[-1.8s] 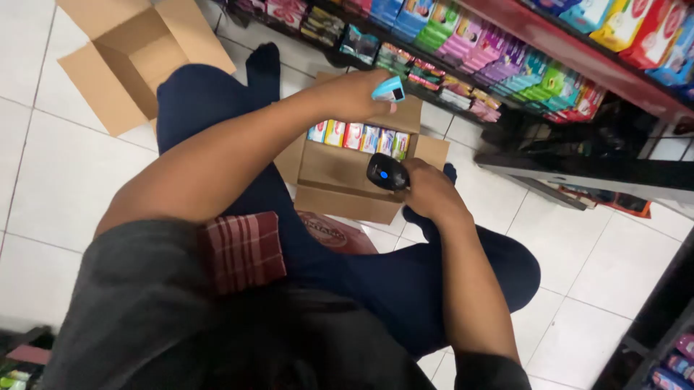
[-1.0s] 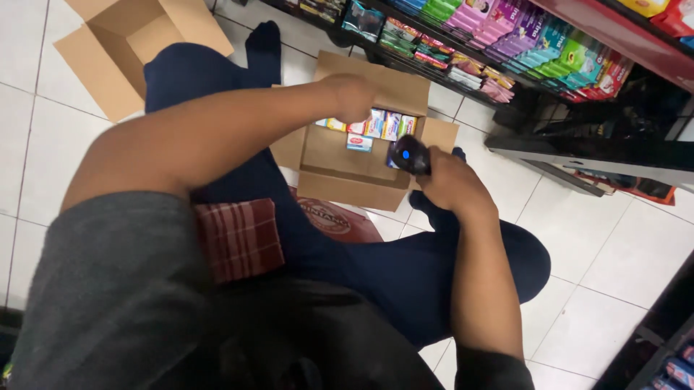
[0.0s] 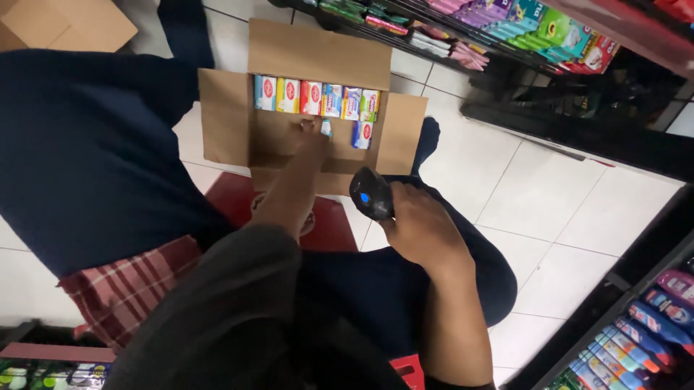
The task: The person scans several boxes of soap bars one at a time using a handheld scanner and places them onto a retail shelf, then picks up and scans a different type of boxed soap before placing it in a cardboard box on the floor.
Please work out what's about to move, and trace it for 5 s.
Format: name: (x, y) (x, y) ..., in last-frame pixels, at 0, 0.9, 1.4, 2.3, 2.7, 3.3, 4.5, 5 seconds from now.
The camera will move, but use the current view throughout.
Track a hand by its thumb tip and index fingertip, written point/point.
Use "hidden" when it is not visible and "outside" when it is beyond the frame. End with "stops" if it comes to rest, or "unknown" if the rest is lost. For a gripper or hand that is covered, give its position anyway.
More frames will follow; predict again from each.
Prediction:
black handheld barcode scanner: (372, 195) (379, 196) (387, 189) (430, 188) (427, 186) (447, 186) (516, 188) (515, 183)
light blue and white soap box: (325, 129) (361, 100) (343, 88) (362, 89) (382, 94) (423, 79) (646, 21) outside
left hand: (319, 152)/(319, 134) (340, 126)/(345, 122) (360, 55)/(372, 48) (381, 53)/(408, 43) (382, 115)/(414, 27) (416, 128)/outside (604, 58)/outside (596, 19)/outside
right hand: (385, 218)/(394, 189) (385, 222)/(396, 200) (391, 218)/(401, 196) (416, 204)/(430, 181) (415, 205)/(430, 189) (431, 206)/(454, 182) (488, 202)/(508, 187) (487, 200)/(503, 185)

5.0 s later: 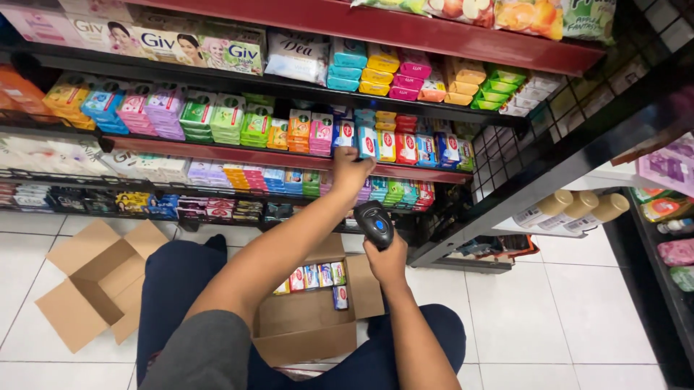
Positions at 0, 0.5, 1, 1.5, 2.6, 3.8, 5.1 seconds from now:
black handheld barcode scanner: (375, 224) (371, 227) (368, 231) (369, 231) (366, 231) (365, 234) (376, 234)
light blue and white soap box: (368, 143) (369, 146) (371, 148) (381, 144) (369, 125) (370, 132) hidden
left hand: (375, 159)/(357, 150) (362, 173)/(354, 164) (367, 172)/(374, 146) (376, 149)/(383, 135) (377, 152)/(369, 136) (362, 160)/(373, 135) (327, 315)/(322, 310)

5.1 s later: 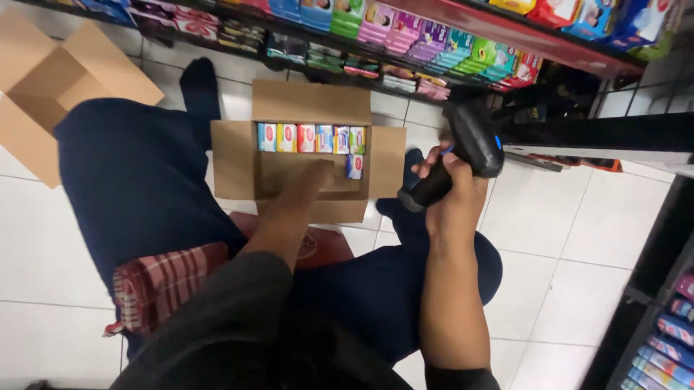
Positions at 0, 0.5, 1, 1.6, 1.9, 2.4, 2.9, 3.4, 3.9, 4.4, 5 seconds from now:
black handheld barcode scanner: (464, 149) (448, 133) (448, 121) (441, 117) (434, 117) (399, 129) (393, 136) (393, 139) (389, 140) (371, 148) (377, 145)
dark blue and white soap box: (355, 167) (356, 152) (354, 159) (299, 17) (238, 7) (300, 51) (306, 60) (306, 58) (305, 59) (310, 61) (314, 52)
left hand: (342, 180)/(336, 173) (369, 171)/(364, 169) (360, 156)/(353, 156) (289, 43)/(299, 6) outside (296, 2)/(330, 33) (302, 2)/(332, 42) (307, 7)/(330, 45) (308, 10)/(329, 48) (327, 34)/(334, 42) (335, 65)/(326, 12)
right hand: (448, 158)/(446, 142) (431, 149)/(426, 135) (429, 132)/(428, 121) (424, 127)/(421, 123) (416, 126)/(414, 121) (390, 147)/(398, 129) (383, 155)/(392, 132) (384, 157)/(392, 136) (382, 160)/(390, 138) (367, 168)/(375, 145) (370, 166)/(381, 142)

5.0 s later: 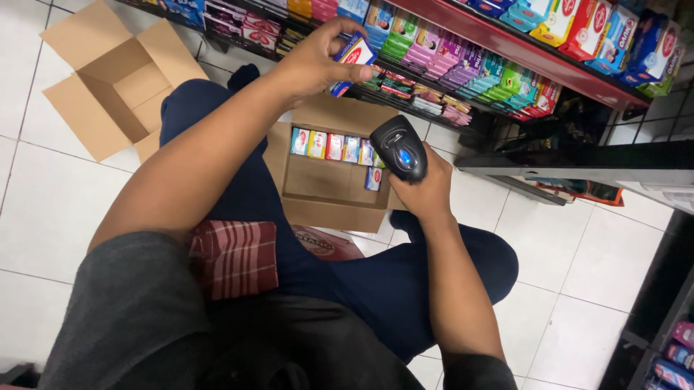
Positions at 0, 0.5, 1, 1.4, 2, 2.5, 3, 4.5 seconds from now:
dark blue and white soap box: (354, 63) (357, 66) (362, 75) (362, 76) (364, 80) (363, 81) (361, 71) (452, 21)
left hand: (369, 76)/(365, 34) (371, 72)/(368, 34) (369, 80)/(377, 44) (369, 82)/(377, 46) (369, 86)/(377, 50) (370, 86)/(377, 53) (367, 59)/(371, 51) (467, 35)/outside

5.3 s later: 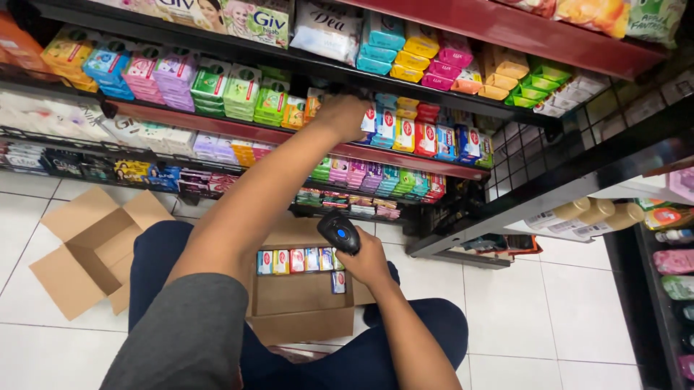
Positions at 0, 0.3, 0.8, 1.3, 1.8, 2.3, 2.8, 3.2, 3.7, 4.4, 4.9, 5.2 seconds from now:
black handheld barcode scanner: (339, 232) (339, 233) (339, 234) (338, 235) (335, 235) (332, 238) (330, 238) (329, 239) (320, 245) stops
left hand: (360, 138)/(366, 113) (358, 136)/(366, 113) (358, 134)/(367, 111) (356, 139)/(364, 112) (357, 141)/(363, 104) (357, 146)/(361, 112) (357, 146)/(365, 102) stops
right hand: (339, 250)/(342, 232) (339, 251)/(342, 231) (339, 251)/(341, 233) (339, 252)/(342, 238) (337, 254)/(340, 239) (335, 255)/(338, 241) (333, 256)/(335, 240) (332, 257)/(333, 236) (323, 264)/(326, 244) stops

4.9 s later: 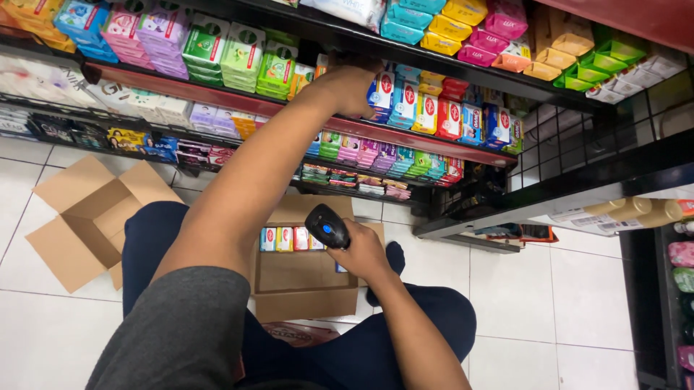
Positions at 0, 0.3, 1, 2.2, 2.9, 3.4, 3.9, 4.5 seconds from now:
black handheld barcode scanner: (327, 226) (328, 226) (325, 230) (337, 235) (312, 227) (303, 224) (318, 222) (329, 227)
dark blue and white soap box: (340, 268) (340, 268) (340, 268) (340, 268) (321, 238) (325, 237) (324, 243) (297, 166)
left hand: (369, 119)/(382, 67) (374, 123)/(383, 63) (348, 173)/(342, 167) (321, 248)/(313, 244) (333, 254)/(332, 252) (334, 243)/(332, 245) (326, 240)/(324, 236) (295, 179)/(301, 150)
right hand: (329, 246)/(334, 228) (329, 246)/(333, 228) (330, 251)/(334, 232) (339, 253)/(351, 239) (319, 241)/(324, 226) (310, 234)/(315, 221) (320, 237)/(333, 226) (336, 242)/(340, 229)

